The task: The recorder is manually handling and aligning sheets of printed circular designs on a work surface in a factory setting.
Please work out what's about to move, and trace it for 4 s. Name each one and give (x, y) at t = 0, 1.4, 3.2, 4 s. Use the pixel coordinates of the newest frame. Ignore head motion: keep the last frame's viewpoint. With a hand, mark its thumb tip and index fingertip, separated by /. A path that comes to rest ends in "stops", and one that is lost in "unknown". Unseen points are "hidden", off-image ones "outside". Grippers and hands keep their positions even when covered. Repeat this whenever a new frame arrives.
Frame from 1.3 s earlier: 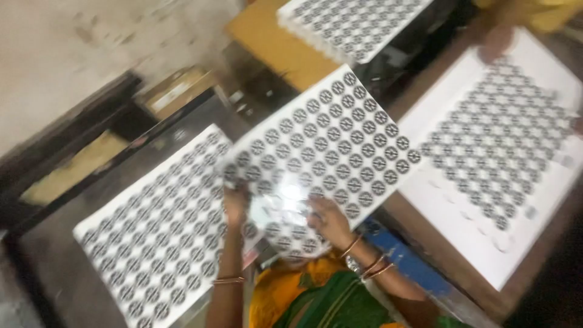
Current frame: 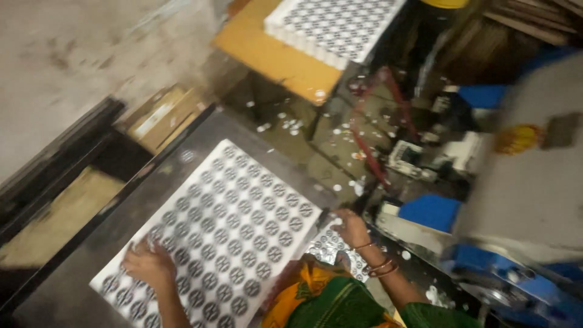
white sheet with black wheel prints: hidden (214, 244) (257, 199) hidden
white sheet with black wheel prints: hidden (476, 153) (522, 142) (214, 250)
left hand: (156, 244)/(145, 240) (144, 287)/(141, 280) (364, 198)/(359, 190) (140, 292)/(127, 301)
right hand: (332, 228)/(334, 210) (286, 236)/(279, 222) (450, 159)/(467, 154) (292, 237)/(286, 217)

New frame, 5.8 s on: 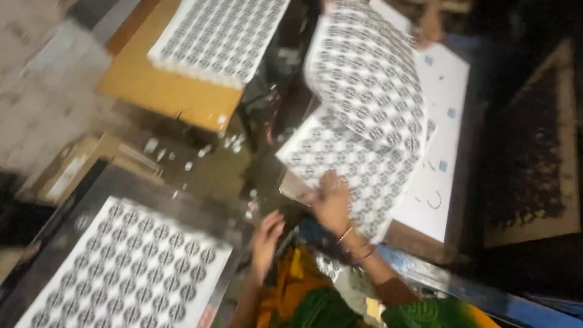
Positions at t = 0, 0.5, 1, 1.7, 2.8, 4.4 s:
white sheet with black wheel prints: (355, 169) outside outside outside outside hidden
white sheet with black wheel prints: (369, 77) (369, 77) hidden hidden (207, 222) (220, 243)
left hand: (275, 224)/(272, 214) outside outside (129, 277)/(115, 270) (144, 287)/(150, 301) (217, 221)/(215, 214)
right hand: (309, 196)/(324, 176) (200, 277)/(191, 262) (237, 259)/(209, 224) (261, 242)/(262, 230) (242, 256)/(234, 232) (452, 209)/(453, 199)

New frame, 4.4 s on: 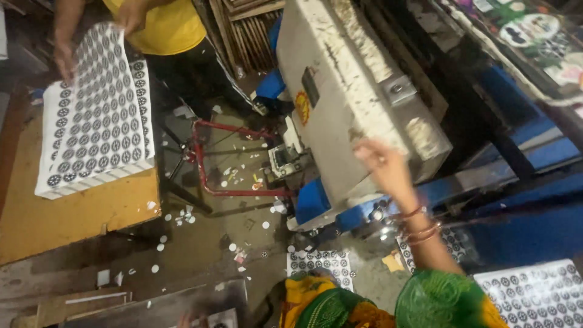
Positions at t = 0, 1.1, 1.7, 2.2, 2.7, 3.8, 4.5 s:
white sheet with black wheel prints: (98, 100) (98, 100) (98, 100) (98, 100) (98, 100) outside outside
left hand: (198, 304)/(192, 298) outside outside outside (300, 275)/(303, 268) outside outside
right hand: (359, 156)/(356, 149) outside outside unknown

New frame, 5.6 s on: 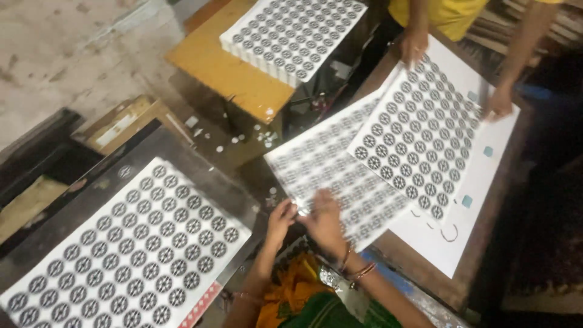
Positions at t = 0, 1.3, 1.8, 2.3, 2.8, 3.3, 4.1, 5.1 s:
white sheet with black wheel prints: (337, 173) (140, 268) (159, 230) (159, 230) (159, 230) hidden hidden hidden
white sheet with black wheel prints: (419, 137) hidden hidden (407, 194) (158, 237) (128, 272) (164, 226) (164, 226)
white sheet with black wheel prints: hidden hidden (419, 128) (419, 128) (419, 128) hidden hidden (256, 186)
left hand: (295, 211)/(291, 201) (43, 281)/(44, 276) (174, 237)/(170, 229) (279, 223)/(279, 214) (95, 281)/(94, 278) (28, 305)/(1, 311) (165, 234)/(158, 227) (185, 226)/(174, 225)
right hand: (296, 215)/(305, 199) (246, 246)/(246, 215) (389, 221)/(383, 224) (365, 186)/(388, 177) (219, 248)/(213, 236) (232, 252)/(221, 208) (307, 242)/(310, 241) (253, 249)/(250, 232)

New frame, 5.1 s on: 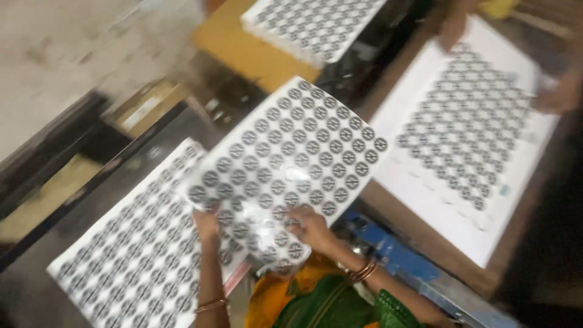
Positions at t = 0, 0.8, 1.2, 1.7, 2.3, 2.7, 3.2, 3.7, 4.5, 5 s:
white sheet with black wheel prints: (287, 169) (170, 243) (166, 237) (219, 189) (219, 189) hidden hidden hidden hidden hidden
white sheet with black wheel prints: (465, 128) hidden hidden hidden (354, 159) (148, 244) (149, 252) (154, 236) (221, 195) (221, 195)
white sheet with black wheel prints: hidden hidden hidden (462, 126) (462, 126) (462, 126) hidden hidden (510, 164) (219, 201)
left hand: (215, 207)/(205, 206) (76, 256)/(77, 253) (91, 244)/(79, 244) (255, 204)/(253, 195) (293, 204)/(283, 187) (101, 274)/(96, 269) (82, 259)/(77, 258) (121, 230)/(110, 228) (321, 217)/(323, 201) (154, 239)/(145, 238)
right hand: (285, 229)/(283, 213) (269, 230)/(261, 196) (270, 234)/(272, 205) outside (304, 220)/(308, 196) (236, 240)/(230, 226) (272, 237)/(266, 196) (278, 235)/(283, 207) (439, 173)/(463, 170) (268, 225)/(262, 214)

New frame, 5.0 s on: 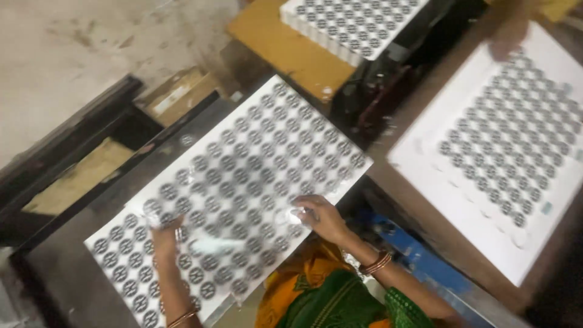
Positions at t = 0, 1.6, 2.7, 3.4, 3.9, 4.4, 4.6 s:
white sheet with black wheel prints: (255, 187) (274, 178) hidden hidden hidden hidden hidden
white sheet with black wheel prints: (510, 137) hidden (180, 237) (193, 234) (257, 192) stops
white sheet with black wheel prints: hidden outside outside outside outside outside (433, 192)
right hand: (298, 216)/(294, 204) outside (266, 233)/(262, 219) (301, 226)/(304, 191) (445, 249)/(438, 246) (533, 198)/(550, 194) (394, 212)/(405, 195)

